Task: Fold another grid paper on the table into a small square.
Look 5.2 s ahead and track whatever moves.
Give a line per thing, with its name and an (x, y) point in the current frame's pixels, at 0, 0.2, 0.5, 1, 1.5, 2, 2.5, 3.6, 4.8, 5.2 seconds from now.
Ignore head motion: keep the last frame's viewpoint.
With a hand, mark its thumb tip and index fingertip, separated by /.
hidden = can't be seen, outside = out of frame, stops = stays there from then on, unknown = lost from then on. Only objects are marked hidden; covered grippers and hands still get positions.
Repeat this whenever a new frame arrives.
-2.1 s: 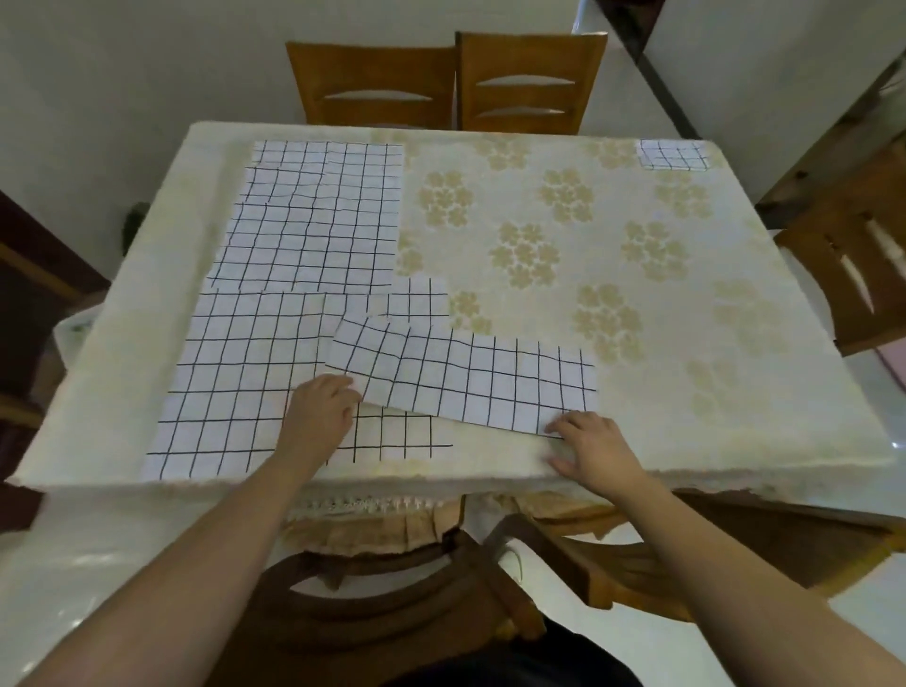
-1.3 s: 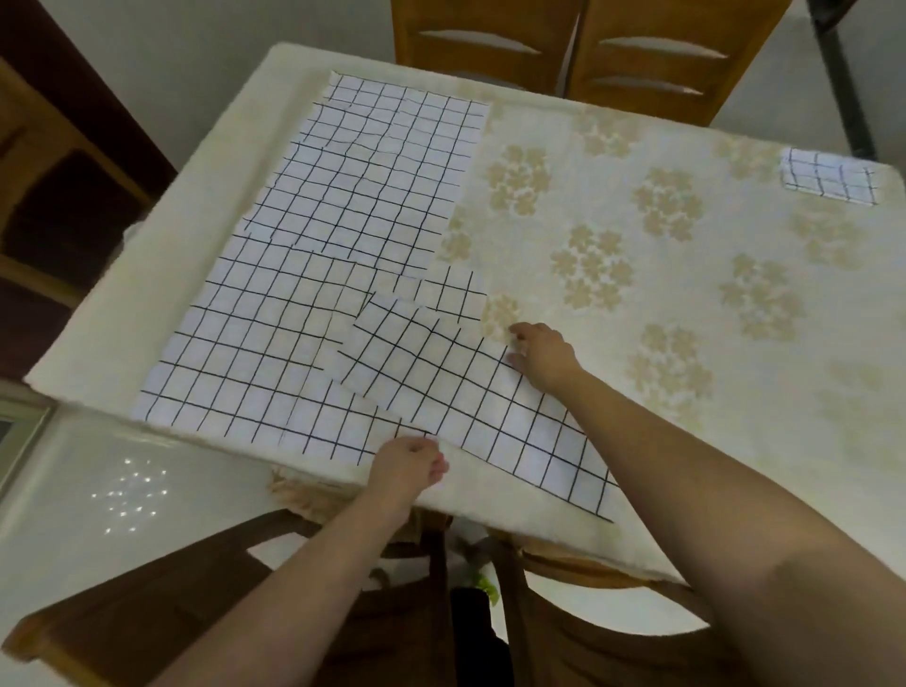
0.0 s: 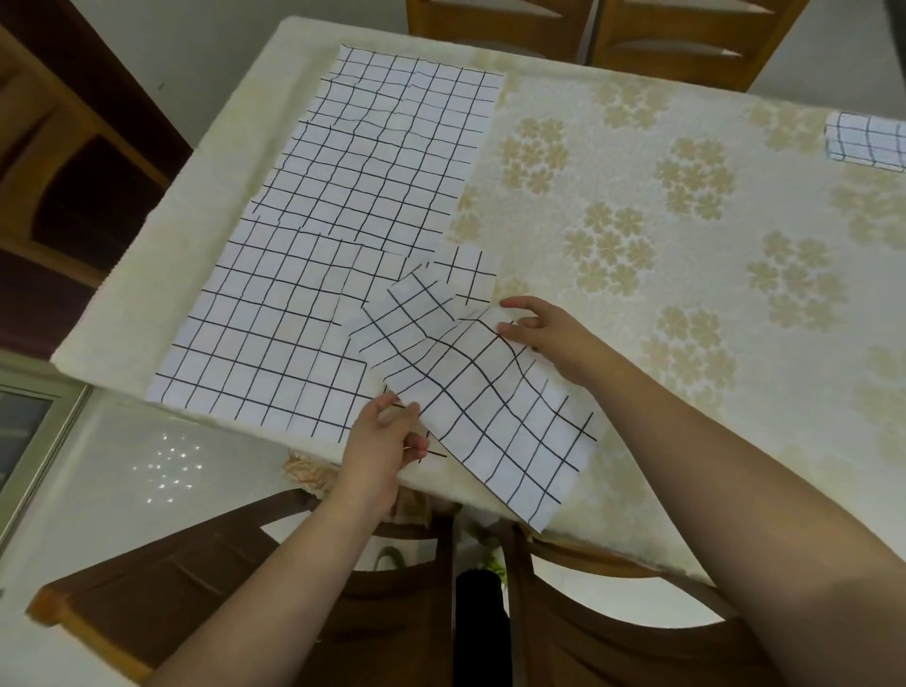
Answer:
white black-grid cloth sheet: (467, 380) (459, 380) (470, 389) (486, 383) (485, 448) (521, 457) (565, 378) (551, 428) (531, 471) (544, 459)
left hand: (416, 405)/(400, 390) (396, 388)/(382, 365) (408, 359)/(406, 334) (419, 324)/(426, 319) (434, 308)/(443, 310) (467, 435)/(465, 395) (504, 360)/(517, 333) (495, 437)/(487, 428) (485, 445)/(503, 443) (490, 431)/(487, 424)
right hand: (498, 325)/(499, 306) (506, 329)/(505, 303) (536, 341)/(532, 321) (580, 368)/(588, 362) (572, 418)/(556, 409) (583, 420)/(585, 415) (626, 393)/(627, 375) (599, 471)/(619, 440) (572, 525)/(568, 509) (571, 503)/(583, 530)

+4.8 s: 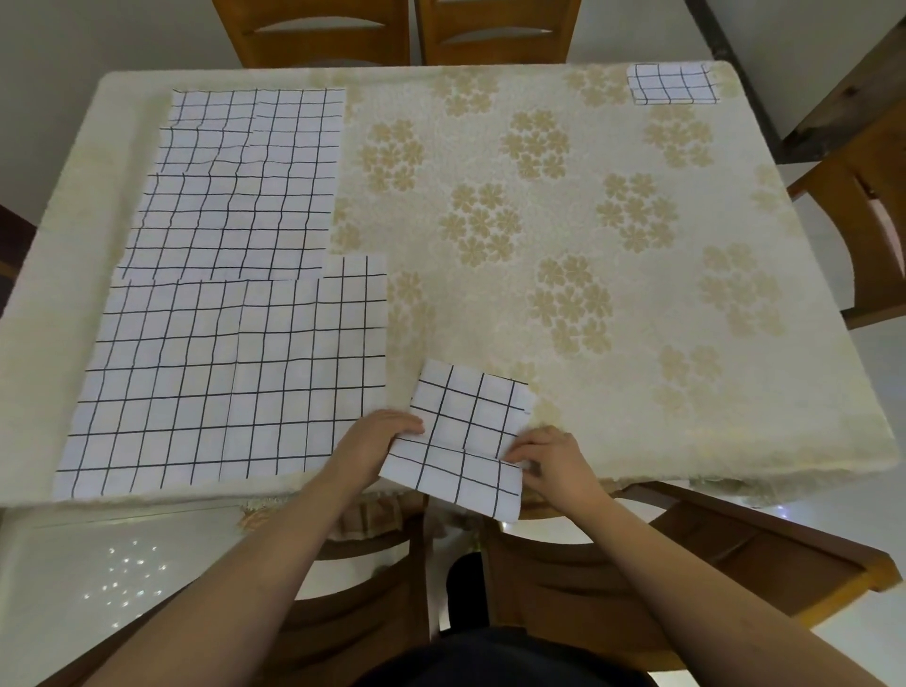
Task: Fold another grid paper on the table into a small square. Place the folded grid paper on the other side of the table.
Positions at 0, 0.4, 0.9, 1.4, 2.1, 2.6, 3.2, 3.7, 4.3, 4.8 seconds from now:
white black-grid cloth sheet: (462, 439) (469, 425) (472, 422) (470, 419) (478, 425) (476, 416) (491, 441) (498, 456) (492, 472) (481, 549)
left hand: (414, 430)/(429, 422) (414, 415)/(412, 410) (420, 411)/(408, 397) (425, 401)/(410, 397) (431, 420)/(424, 403) (414, 390)/(416, 389) (435, 401)/(441, 393) (447, 412)/(456, 400) (424, 428)/(432, 419) (411, 531)/(417, 518)
right hand: (511, 474)/(503, 461) (503, 455)/(519, 474) (517, 432)/(534, 456) (517, 421)/(528, 445) (508, 421)/(540, 383) (515, 409)/(511, 398) (526, 414)/(529, 381) (539, 423)/(539, 410) (533, 456)/(541, 483) (549, 549)/(535, 542)

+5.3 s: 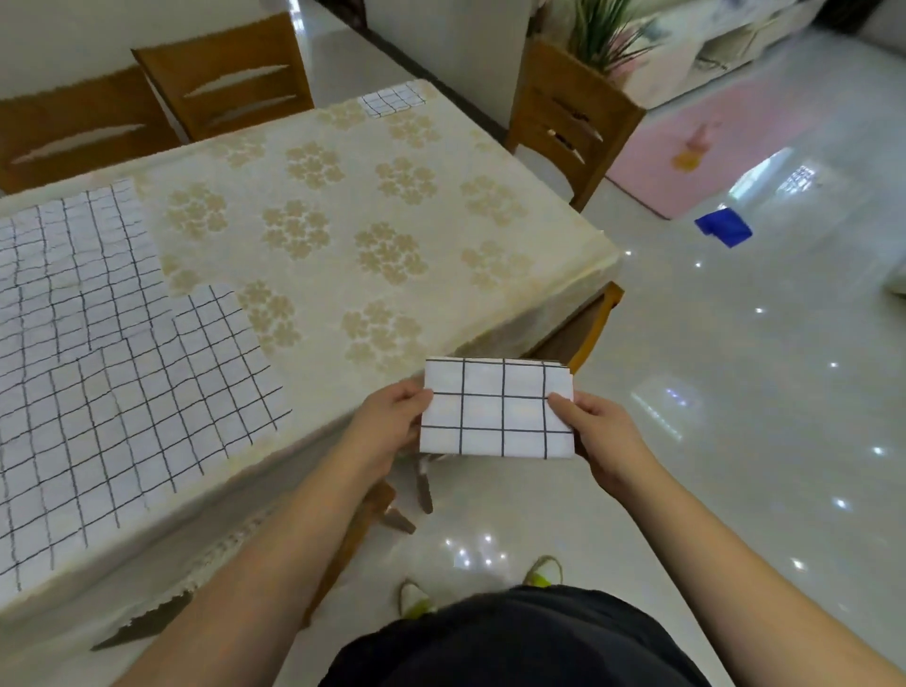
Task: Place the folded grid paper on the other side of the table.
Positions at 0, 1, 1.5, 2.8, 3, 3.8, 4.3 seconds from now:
white black-grid cloth sheet: (497, 408) (786, 371) (781, 270) (775, 116) (757, 84) (700, 27) (660, 4)
left hand: (429, 392)/(433, 393) (729, 340)/(720, 343) (731, 244)/(725, 249) (734, 108)/(729, 115) (718, 79)/(714, 87) (671, 26)/(674, 25) (638, 6)/(636, 12)
right hand: (551, 398)/(543, 407) (846, 379)/(842, 384) (831, 277)/(831, 280) (811, 109)/(810, 108) (793, 73)/(790, 75) (719, 21)/(721, 21) outside

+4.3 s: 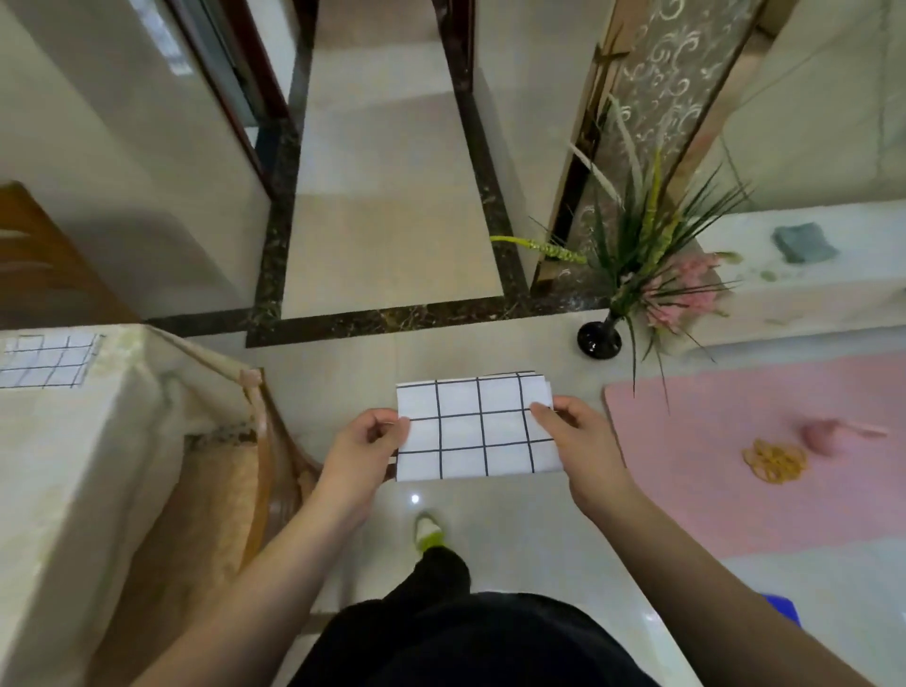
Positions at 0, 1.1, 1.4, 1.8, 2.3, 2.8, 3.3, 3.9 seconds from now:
white black-grid cloth sheet: (476, 426) (335, 216) (309, 185) (239, 187) (125, 202) (50, 237) (9, 265) (21, 327)
left hand: (406, 420)/(409, 423) (290, 237)/(294, 240) (266, 212)/(270, 211) (204, 221)/(206, 216) (98, 245)/(99, 241) (50, 283)/(51, 281) (47, 302)/(50, 304) (74, 345)/(80, 351)
right hand: (532, 404)/(530, 412) (363, 194)/(363, 199) (333, 166)/(334, 169) (257, 168)/(258, 172) (139, 179)/(137, 181) (41, 217)/(44, 223) outside outside

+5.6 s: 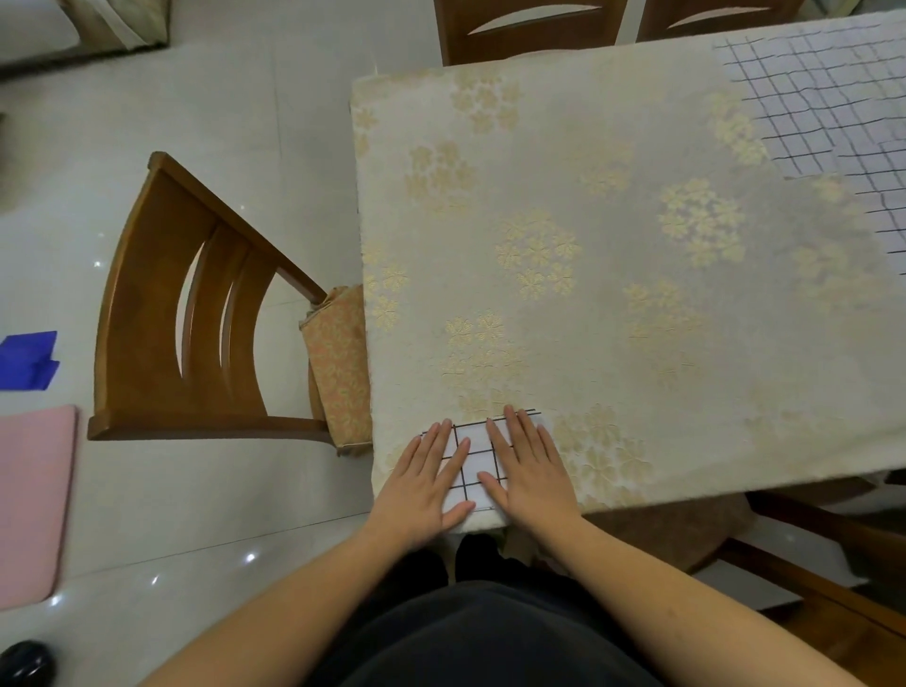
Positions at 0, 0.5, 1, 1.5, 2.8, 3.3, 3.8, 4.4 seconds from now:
left hand: (472, 495)/(459, 437) (448, 457)/(446, 414) (377, 483)/(352, 435) (185, 629)/(174, 575) outside outside outside outside
right hand: (484, 472)/(496, 421) (493, 450)/(502, 402) (397, 482)/(407, 422) (215, 599)/(215, 534) outside outside outside outside/(29, 92)

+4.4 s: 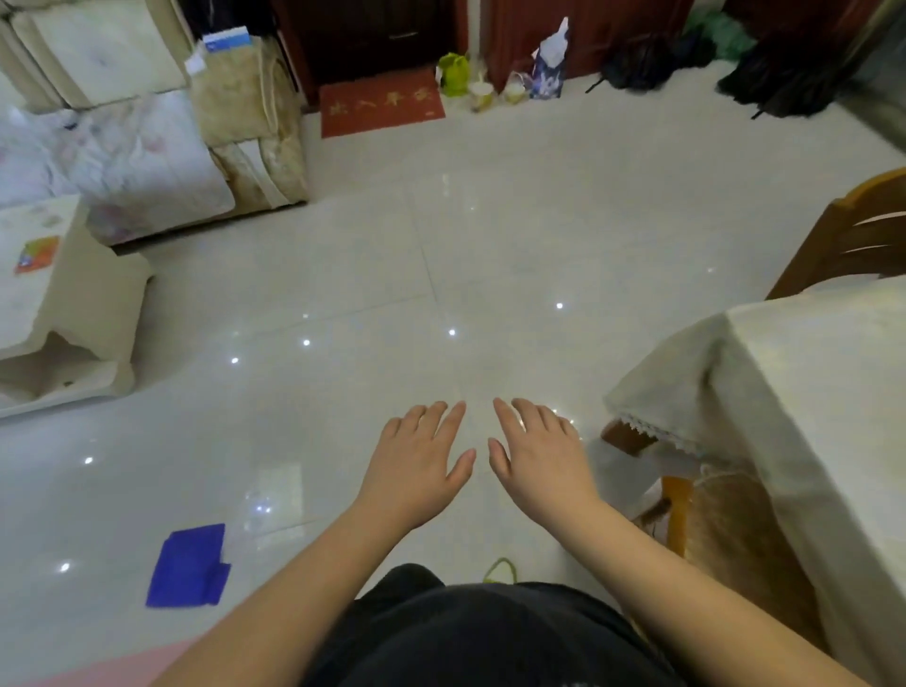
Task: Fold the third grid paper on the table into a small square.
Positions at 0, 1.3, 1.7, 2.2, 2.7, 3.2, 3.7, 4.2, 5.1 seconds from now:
left hand: (470, 447)/(458, 401) (593, 167)/(597, 161) (680, 131)/(681, 132) (734, 78)/(743, 74) (808, 60)/(807, 73) outside outside outside outside
right hand: (493, 441)/(504, 405) (614, 182)/(632, 175) (693, 145)/(710, 142) (739, 88)/(759, 86) (817, 76)/(838, 80) outside outside outside outside

